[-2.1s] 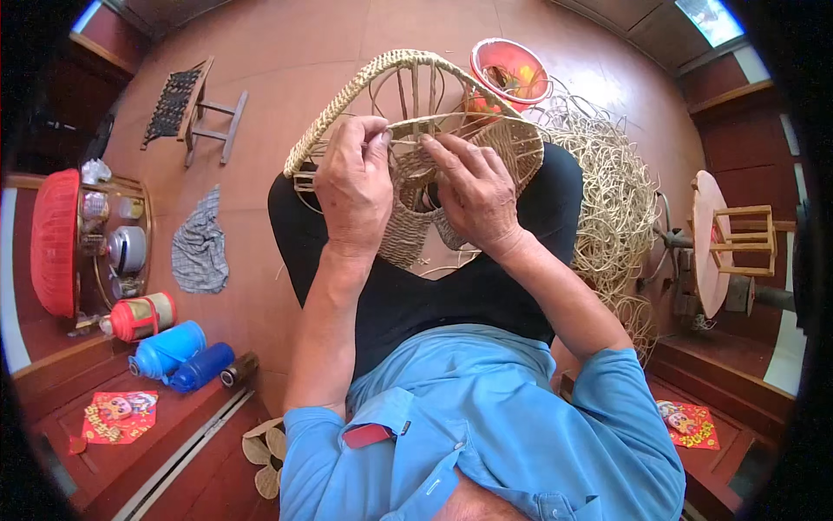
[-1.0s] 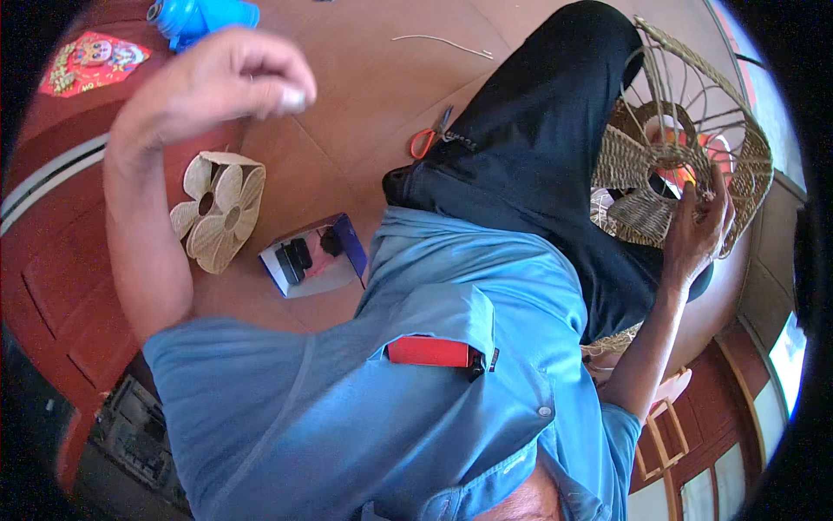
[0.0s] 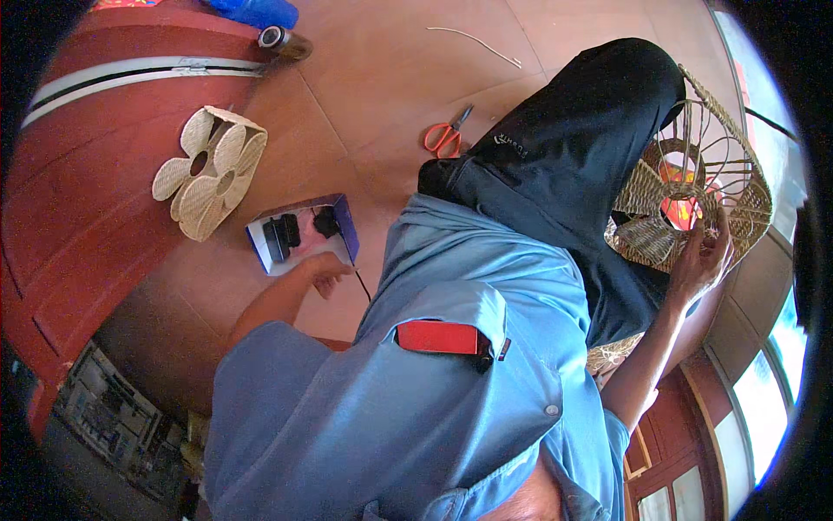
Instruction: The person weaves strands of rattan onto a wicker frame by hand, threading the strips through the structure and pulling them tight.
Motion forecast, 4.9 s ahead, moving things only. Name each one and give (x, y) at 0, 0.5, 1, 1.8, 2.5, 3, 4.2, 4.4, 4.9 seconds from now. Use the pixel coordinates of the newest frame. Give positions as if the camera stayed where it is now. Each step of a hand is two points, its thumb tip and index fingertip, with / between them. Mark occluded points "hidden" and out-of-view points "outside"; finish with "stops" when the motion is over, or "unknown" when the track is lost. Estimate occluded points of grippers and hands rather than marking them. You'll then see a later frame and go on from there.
wicker basket frame: (686, 185) (685, 185) (685, 184) (690, 191) (712, 200) (709, 201) (704, 201) stops
long rattan strand: hidden hidden hidden hidden (717, 199) (715, 199) (688, 251) (698, 261) outside
left hand: (352, 274)/(337, 282) (363, 273)/(358, 269) (354, 261)/(355, 259) (362, 257)/(363, 262) (722, 197)/(733, 191) (721, 192)/(728, 188) (660, 35)/(668, 26) (710, 160)/(719, 155) unknown
right hand: (700, 218)/(721, 206) (701, 217)/(722, 206) (701, 216)/(722, 207) (701, 216)/(720, 202) (690, 221)/(713, 206) (686, 219)/(711, 205) (699, 176)/(698, 177) stops

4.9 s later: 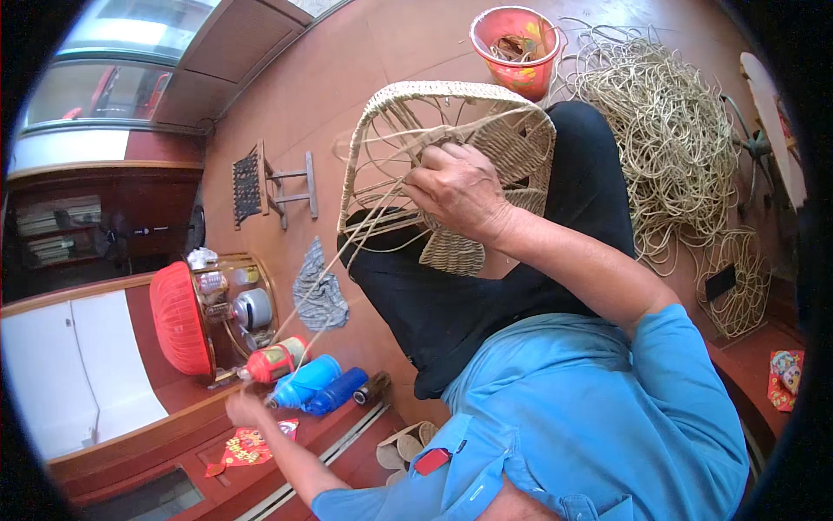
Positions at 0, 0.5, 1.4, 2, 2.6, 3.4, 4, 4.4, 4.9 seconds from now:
long rattan strand: (325, 271) (385, 233) (313, 301) (351, 276) (438, 124) (410, 138) (450, 146) (581, 98) (603, 134)
left hand: (243, 390)/(242, 397) (364, 249)/(352, 238) (254, 408)/(255, 416) (333, 307)/(332, 312) (424, 175)/(422, 166) (433, 171)/(431, 159) (437, 170)/(433, 154) (463, 155)/(465, 141) (468, 154)/(470, 142)
right hand: (410, 190)/(417, 185) (414, 186)/(424, 182) (401, 170)/(374, 152) (398, 177)/(371, 143) (483, 103)/(477, 96) (450, 147)/(425, 98) (461, 150)/(445, 109) (733, 94)/(722, 73) (735, 129)/(735, 113)

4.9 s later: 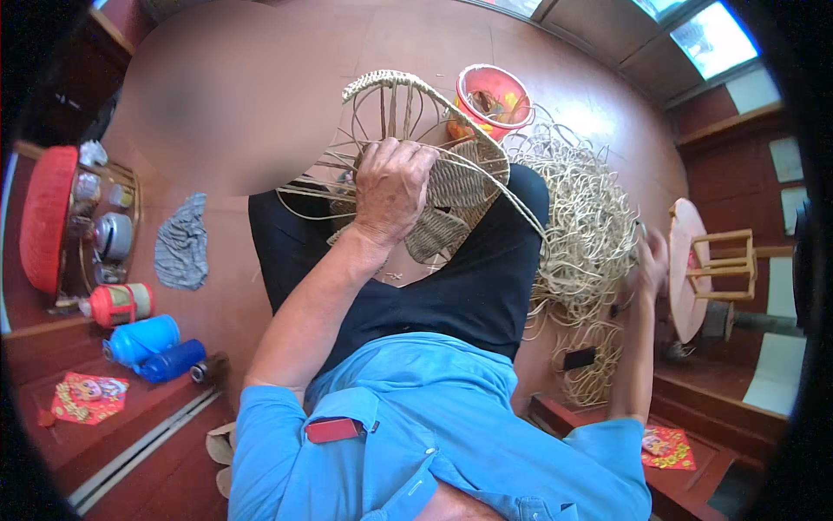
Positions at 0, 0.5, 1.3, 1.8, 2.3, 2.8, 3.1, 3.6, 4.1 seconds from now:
wicker basket frame: (410, 167) (400, 162) (405, 156) (403, 166) (394, 163) (396, 171) (394, 163) (391, 165) (405, 169)
long rattan strand: (521, 206) (441, 146) (540, 262) (509, 220) (459, 145) (513, 174) (511, 179) (538, 193) (459, 144)
left hand: (428, 164)/(435, 155) (418, 160)/(422, 153) (426, 151)/(430, 136) (426, 151)/(428, 133) (429, 149)/(428, 143) (435, 151)/(437, 145) (429, 148)/(434, 140) (429, 144)/(430, 138) (404, 147)/(396, 139)
right hand: (642, 245)/(648, 235) (473, 159)/(467, 149) (665, 401)/(663, 407) (569, 221)/(572, 212) (485, 171)/(488, 170) (565, 213)/(567, 215) (560, 201)/(560, 202) (628, 304)/(631, 309) (508, 198)/(509, 186)

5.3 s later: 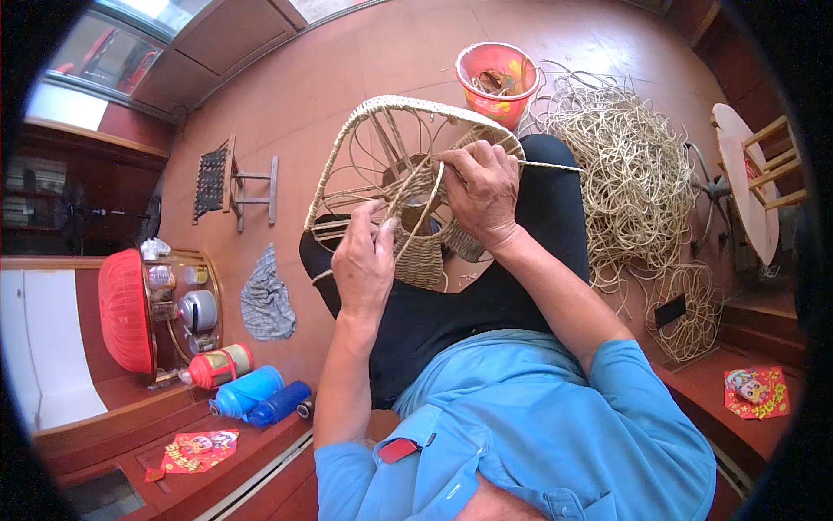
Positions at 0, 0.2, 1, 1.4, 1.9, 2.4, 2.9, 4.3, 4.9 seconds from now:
long rattan strand: (419, 215) (369, 203) (403, 217) (312, 272) (460, 195) (453, 187) (407, 178) (402, 130) (343, 227)
left hand: (382, 227)/(371, 209) (285, 271)/(280, 258) (366, 261)/(357, 242) (232, 365)/(229, 370) (439, 252)/(437, 240) (423, 155)/(417, 139) (378, 188)/(366, 181) (393, 155)/(379, 155) (255, 252)/(263, 253)
right hand: (445, 167)/(444, 160) (446, 164)/(444, 159) (442, 159)/(447, 158) (438, 160)/(442, 160) (432, 175)/(437, 169) (432, 173)/(434, 164) (432, 192)/(424, 176) (420, 213)/(412, 181) (411, 199)/(403, 178)

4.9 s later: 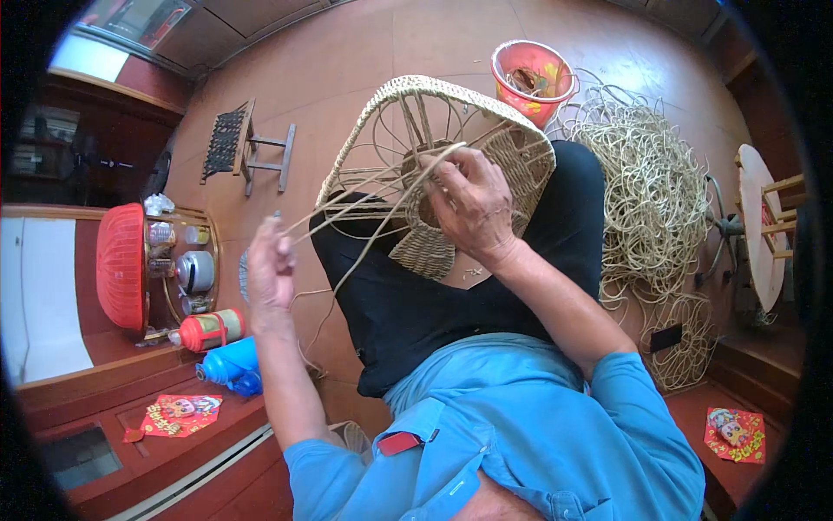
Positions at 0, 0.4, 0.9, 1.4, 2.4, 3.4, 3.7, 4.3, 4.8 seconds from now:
long rattan strand: (358, 206) (281, 228) (441, 270) (260, 239) (284, 209) (320, 247) (343, 206) (466, 144) (425, 99)
left hand: (262, 220)/(271, 222) (149, 290)/(157, 297) (380, 173)/(374, 169) (165, 312)/(166, 318) (227, 257)/(222, 264) (302, 307)/(299, 314) (345, 245)/(340, 250) (420, 169)/(422, 159) (431, 154)/(427, 151)
right hand: (434, 187)/(429, 165) (414, 182)/(414, 173) (406, 178)/(411, 174) (398, 180)/(404, 176) (399, 174)/(413, 174) (393, 163)/(375, 108) (396, 160)/(399, 112) (512, 108)/(508, 98) (505, 146)/(501, 113)

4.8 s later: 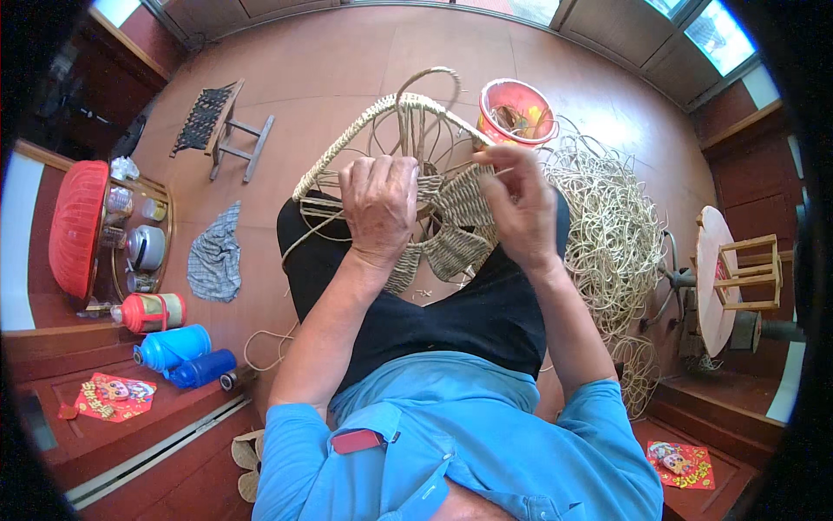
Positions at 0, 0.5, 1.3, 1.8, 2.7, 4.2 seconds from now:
long rattan strand: (423, 117) (383, 113) (576, 214) (540, 224) (568, 273) (475, 155)
left hand: (414, 171)/(411, 167) (406, 181)/(411, 170) (447, 182)/(452, 169) (441, 178)/(446, 170) (451, 172)/(445, 172) (392, 168)/(388, 161)
right hand: (488, 175)/(492, 145) (429, 161)/(450, 106) (714, 273)/(712, 276) (466, 187)/(459, 173) (688, 415)/(682, 419) (466, 209)/(463, 184)

